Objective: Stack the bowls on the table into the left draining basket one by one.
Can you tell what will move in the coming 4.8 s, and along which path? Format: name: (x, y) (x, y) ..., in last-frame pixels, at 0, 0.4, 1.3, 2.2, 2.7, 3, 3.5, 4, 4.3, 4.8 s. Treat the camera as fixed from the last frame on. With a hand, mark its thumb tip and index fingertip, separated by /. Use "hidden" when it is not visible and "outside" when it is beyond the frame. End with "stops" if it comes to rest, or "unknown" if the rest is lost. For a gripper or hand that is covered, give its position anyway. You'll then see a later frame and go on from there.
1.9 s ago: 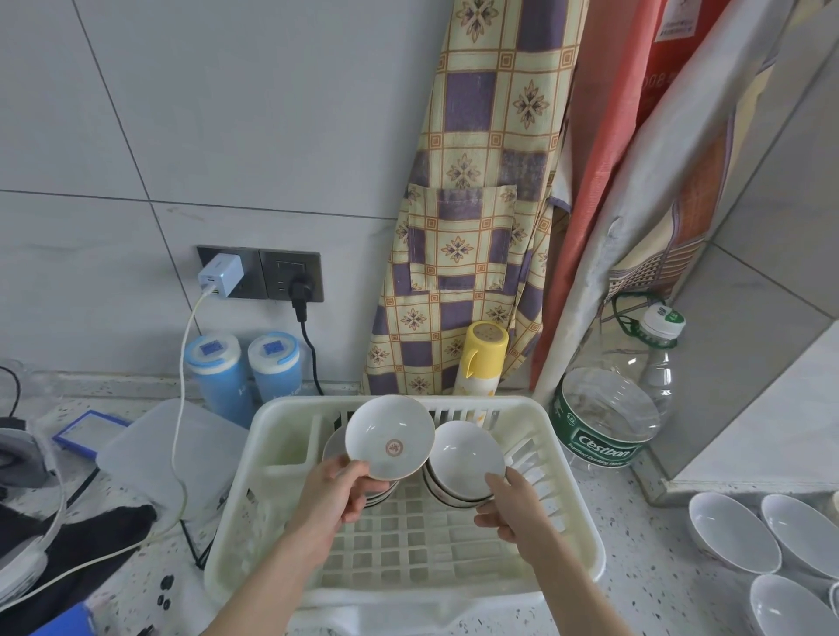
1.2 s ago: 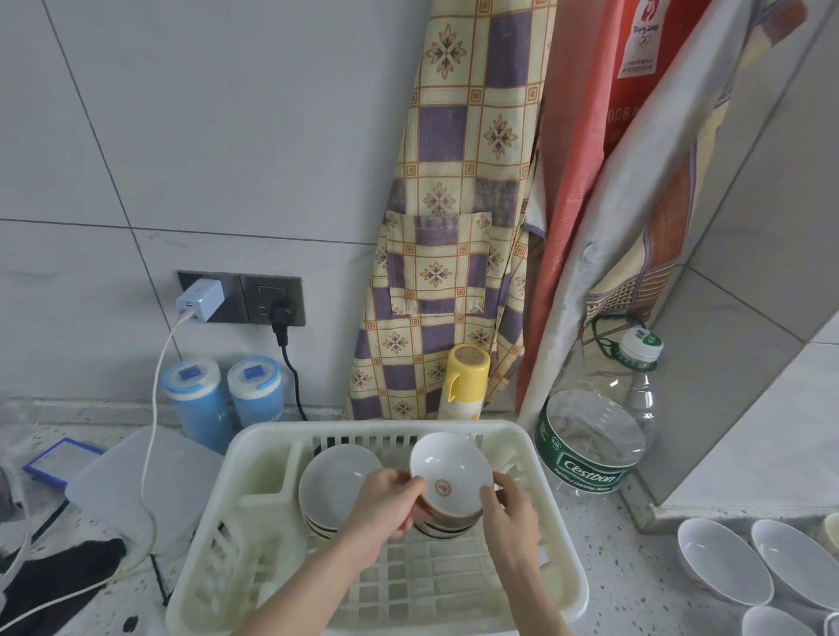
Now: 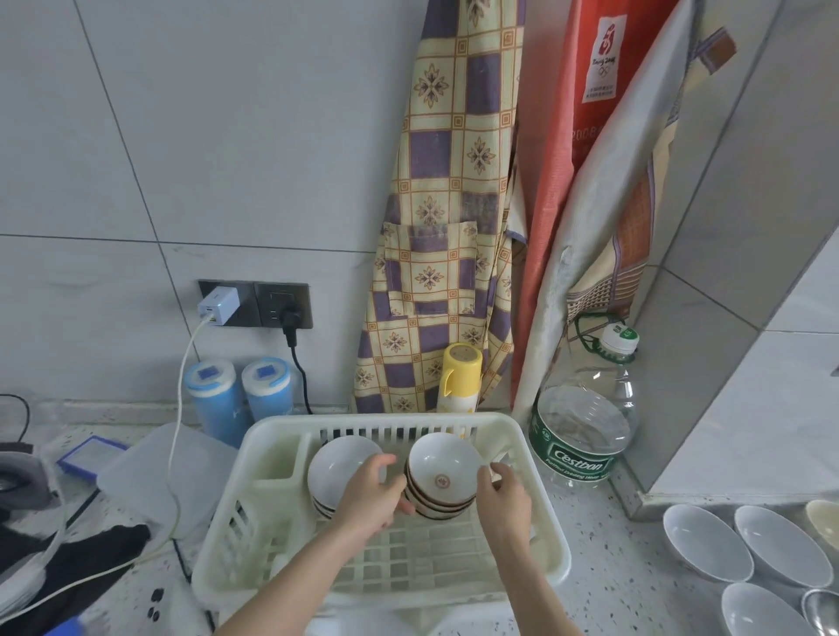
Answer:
white bowl with red emblem: hidden outside outside outside outside outside (455, 541) (322, 499) stops
plain white bowl: hidden hidden outside outside outside outside (651, 576) (442, 528) (405, 539) (392, 553)
left hand: (399, 473)/(393, 451) (421, 511)/(423, 515) outside outside outside outside (419, 598)/(430, 560) (293, 553)/(298, 526) stops
right hand: (484, 468)/(488, 458) (535, 508)/(526, 485) outside outside outside outside (668, 631)/(657, 623) (479, 538)/(472, 508) (446, 527)/(434, 547) (435, 534)/(423, 569)

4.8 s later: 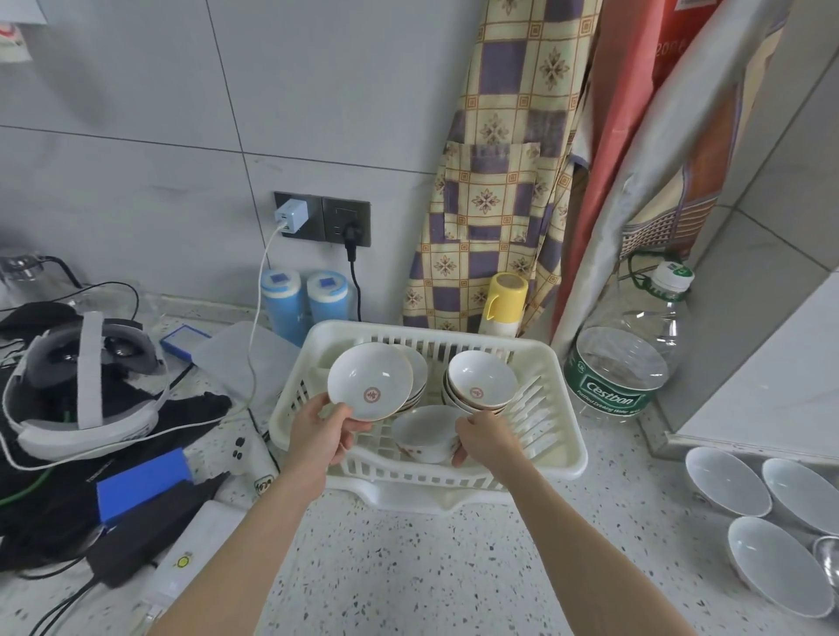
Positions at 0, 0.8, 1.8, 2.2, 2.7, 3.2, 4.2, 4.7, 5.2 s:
white bowl with red emblem: (370, 382) (375, 385) (426, 429) (427, 435) (424, 434) (412, 432) stops
plain white bowl: (779, 565) (779, 565) (779, 565) (779, 565) (779, 565) (779, 565) (778, 563) (722, 544) (656, 510)
left hand: (347, 415)/(350, 396) (352, 417)/(353, 394) (391, 425)/(396, 428) (391, 439)/(388, 436) (380, 434)/(385, 430) (393, 396)/(392, 395) (764, 570)/(737, 566) (700, 568)/(691, 547) (645, 546)/(621, 514)
right hand: (466, 428)/(453, 454) (449, 441)/(465, 442) (463, 435)/(462, 446) (466, 442)/(464, 453) (460, 448)/(463, 436) (481, 409)/(471, 415) outside outside/(823, 549) (745, 512)/(733, 517)

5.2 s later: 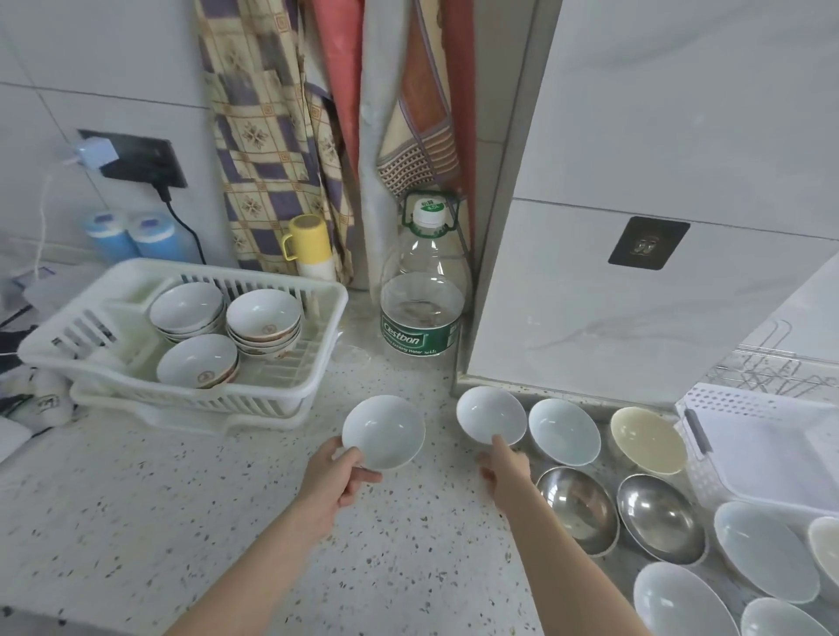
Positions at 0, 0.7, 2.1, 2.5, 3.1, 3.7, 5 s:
plain white bowl: (383, 433) (290, 336) (110, 285) (113, 289) (129, 301) (155, 324) (183, 353)
small white bowl: (492, 416) (421, 384) (186, 355) (180, 355) (180, 357) (180, 367) hidden
left hand: (358, 463)/(360, 438) (267, 365)/(287, 345) (106, 315)/(121, 304) (109, 318)/(122, 307) (120, 325)/(134, 312) (137, 340)/(154, 333) (162, 360)/(174, 345)
right hand: (492, 442)/(492, 449) (424, 422)/(420, 416) (221, 347)/(228, 349) (216, 349)/(219, 353) (212, 355)/(221, 351) (224, 323)/(220, 355) (211, 360)/(232, 346)

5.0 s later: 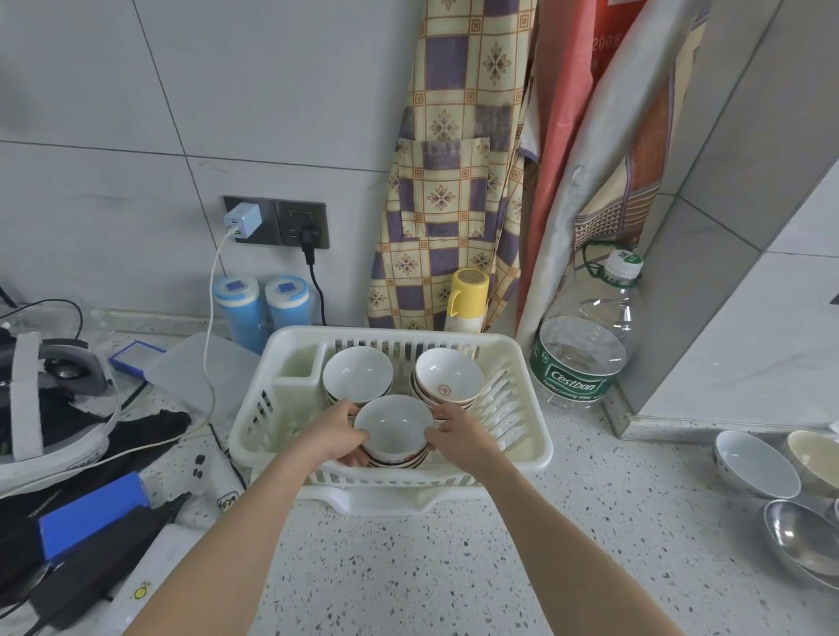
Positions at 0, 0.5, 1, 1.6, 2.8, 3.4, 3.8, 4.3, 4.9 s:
plain white bowl: hidden hidden hidden hidden outside outside outside outside (654, 427)
bluish white bowl: (756, 464) (756, 464) (756, 464) (756, 464) (756, 464) (756, 464) (746, 462) (726, 458) (519, 409)
left hand: (361, 437)/(362, 418) (360, 441)/(360, 440) (362, 433)/(357, 439) (347, 397)/(350, 407) (779, 533)/(782, 539) (748, 482)/(751, 498) (740, 483)/(731, 490) (705, 479)/(709, 482) (490, 439)/(494, 437)
right hand: (426, 432)/(426, 413) (428, 432)/(429, 446) (420, 441)/(435, 458) (446, 409)/(435, 421) outside outside outside outside (688, 468)/(676, 467)

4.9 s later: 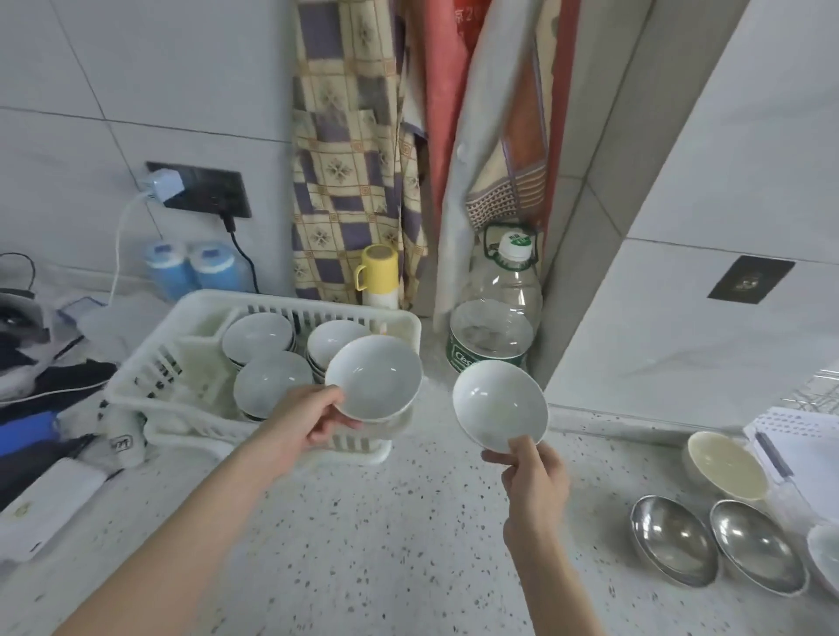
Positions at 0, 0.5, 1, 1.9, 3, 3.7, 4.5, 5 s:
plain white bowl: (499, 405) (373, 389) (343, 403) (343, 406) stops
bluish white bowl: (374, 378) (241, 340) (238, 331) (221, 329) (229, 336) (231, 337) (219, 327) (219, 329)
left hand: (339, 403)/(347, 403) (221, 372)/(238, 381) (219, 357)/(220, 370) (203, 355)/(195, 369) (209, 359)/(200, 373) (210, 358)/(204, 369) (202, 355)/(197, 363) (202, 355)/(202, 360)
right hand: (512, 445)/(501, 443) (394, 390)/(389, 399) (373, 389)/(371, 399) (359, 401)/(355, 402) (360, 425)/(384, 403) (368, 426)/(377, 408) (359, 365)/(354, 367) (363, 370)/(366, 364)

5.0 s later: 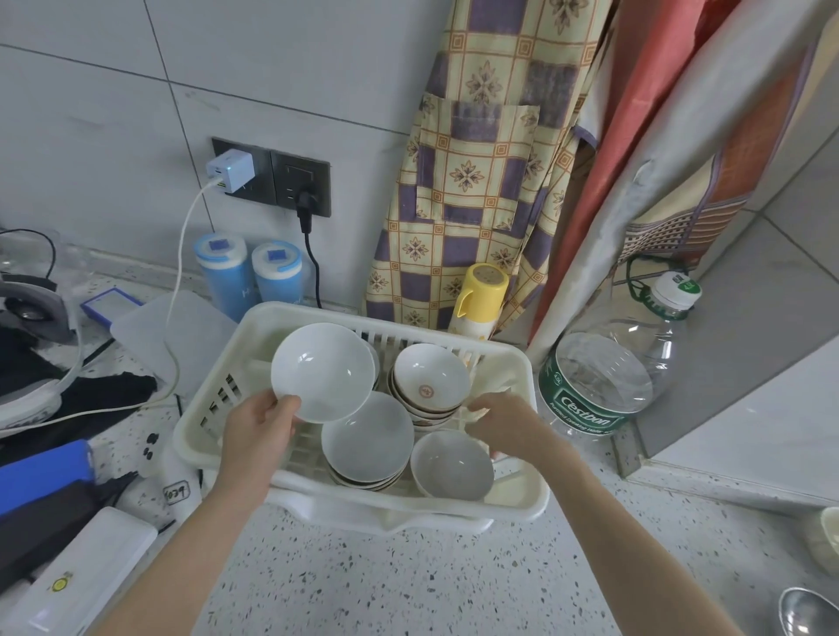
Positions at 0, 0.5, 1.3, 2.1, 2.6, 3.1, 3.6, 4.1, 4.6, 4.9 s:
plain white bowl: (452, 466) (446, 465) (449, 464) (451, 466) (452, 466) (459, 482) (459, 482) hidden hidden hidden
bluish white bowl: (323, 372) (330, 378) (330, 379) (333, 381) (333, 382) (332, 373) (465, 425) (477, 455) (463, 458) (459, 457)
left hand: (294, 400)/(305, 415) (298, 404)/(299, 423) (299, 406)/(301, 425) (299, 406)/(302, 426) (299, 406)/(302, 427) (299, 399)/(310, 415) (422, 440)/(432, 449) (443, 447)/(439, 449) (443, 477)/(432, 455) (442, 484)/(432, 465)
right hand: (474, 422)/(468, 410) (485, 492)/(478, 500) (477, 432)/(469, 433) (471, 478)/(465, 426) (466, 490)/(471, 439) (467, 474)/(465, 412) (507, 413)/(495, 431) (535, 458)/(536, 460) (518, 468)/(510, 468) (503, 469)/(496, 469)

